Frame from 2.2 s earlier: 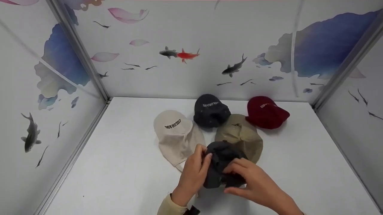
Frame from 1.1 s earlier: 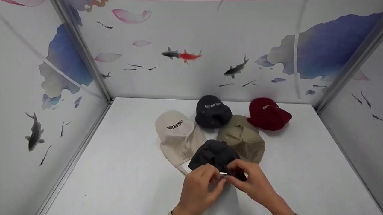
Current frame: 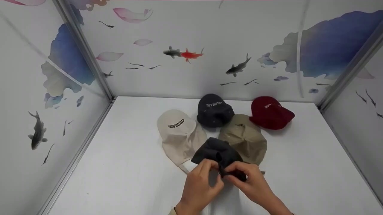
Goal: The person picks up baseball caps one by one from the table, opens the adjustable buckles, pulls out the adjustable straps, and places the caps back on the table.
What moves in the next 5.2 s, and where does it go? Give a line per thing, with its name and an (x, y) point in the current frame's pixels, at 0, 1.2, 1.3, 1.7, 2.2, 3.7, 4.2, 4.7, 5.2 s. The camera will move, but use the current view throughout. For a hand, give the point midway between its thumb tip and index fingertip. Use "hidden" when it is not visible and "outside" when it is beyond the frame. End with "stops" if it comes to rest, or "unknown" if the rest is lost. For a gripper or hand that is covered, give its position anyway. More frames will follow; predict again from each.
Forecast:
black cap with white graffiti logo: (218, 155) (221, 156) (221, 157) (222, 156) (224, 156) (246, 179) (246, 191) (275, 191) (293, 175)
left hand: (221, 172) (224, 169) (225, 169) (226, 171) (218, 168) (219, 174) (216, 177) (214, 176) (213, 176)
right hand: (227, 174) (233, 171) (233, 171) (233, 169) (236, 170) (248, 159) (263, 185) (310, 204) (322, 175)

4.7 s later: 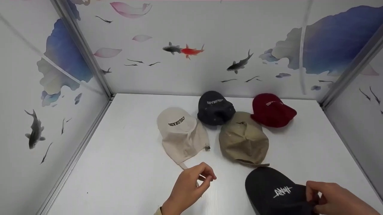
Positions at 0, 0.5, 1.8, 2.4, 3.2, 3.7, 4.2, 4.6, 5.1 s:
black cap with white graffiti logo: (280, 195) (298, 177) (292, 147) (295, 157) stops
dark red baseball cap: (273, 110) (273, 110) (273, 110) (273, 110) (270, 110) (272, 103) (254, 134) (238, 161) (235, 179)
left hand: (215, 176) (215, 176) (215, 175) (215, 176) (211, 176) (214, 176) (226, 176) (232, 176) (224, 170)
right hand: (313, 203) (324, 174) (299, 137) (285, 119) (288, 111) (285, 88) (269, 110) (250, 140) (241, 150)

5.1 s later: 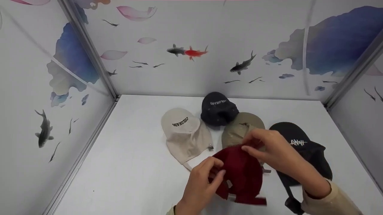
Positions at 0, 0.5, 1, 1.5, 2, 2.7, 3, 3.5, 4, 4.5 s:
dark red baseball cap: (238, 173) (234, 175) (233, 170) (232, 166) (232, 165) (231, 159) stops
left hand: (227, 168) (224, 162) (222, 161) (219, 159) (222, 160) (234, 181) (233, 180) (228, 180) (227, 176) (231, 178)
right hand: (244, 149) (244, 180) (238, 189) (235, 187) (237, 187) (240, 182) (238, 182) (235, 181) (238, 178) (240, 178)

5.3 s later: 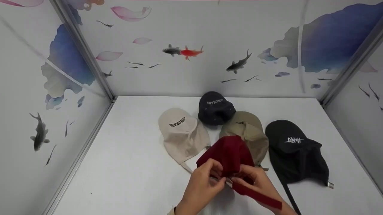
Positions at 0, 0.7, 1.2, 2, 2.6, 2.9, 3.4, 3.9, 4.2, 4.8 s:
dark red baseball cap: (227, 158) (224, 158) (224, 157) (224, 161) (227, 165) (230, 168) (237, 187) (235, 189) (258, 197) (286, 126)
left hand: (226, 175) (218, 173) (214, 171) (210, 167) (209, 169) (211, 174) (220, 193) (220, 209) (220, 203) (218, 202)
right hand: (234, 177) (239, 179) (242, 180) (253, 185) (257, 188) (259, 186) (254, 174) (262, 192) (272, 180) (303, 104)

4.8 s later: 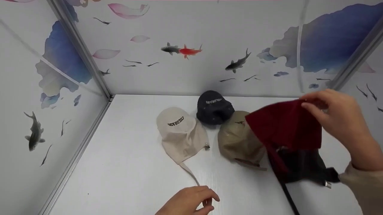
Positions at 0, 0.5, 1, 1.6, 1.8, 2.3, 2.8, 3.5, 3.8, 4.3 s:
dark red baseball cap: (286, 127) (276, 124) (273, 117) (273, 112) stops
right hand: (303, 105) (288, 107) (287, 111) (289, 111) (289, 109) (262, 106) (231, 107) (220, 112) (220, 109) (222, 97)

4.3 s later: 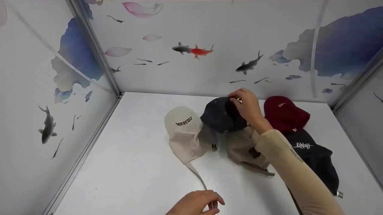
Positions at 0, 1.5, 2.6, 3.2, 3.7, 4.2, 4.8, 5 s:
navy Colorado baseball cap: (223, 115) (236, 159) (240, 171) (237, 170) (234, 169) (234, 170) (236, 170) (236, 172)
left hand: (224, 206) (222, 153) (227, 164) (234, 174) (235, 176) (234, 178) (233, 170) (237, 175)
right hand: (232, 99) (236, 134) (242, 178) (242, 176) (239, 175) (239, 177) (245, 178) (244, 179)

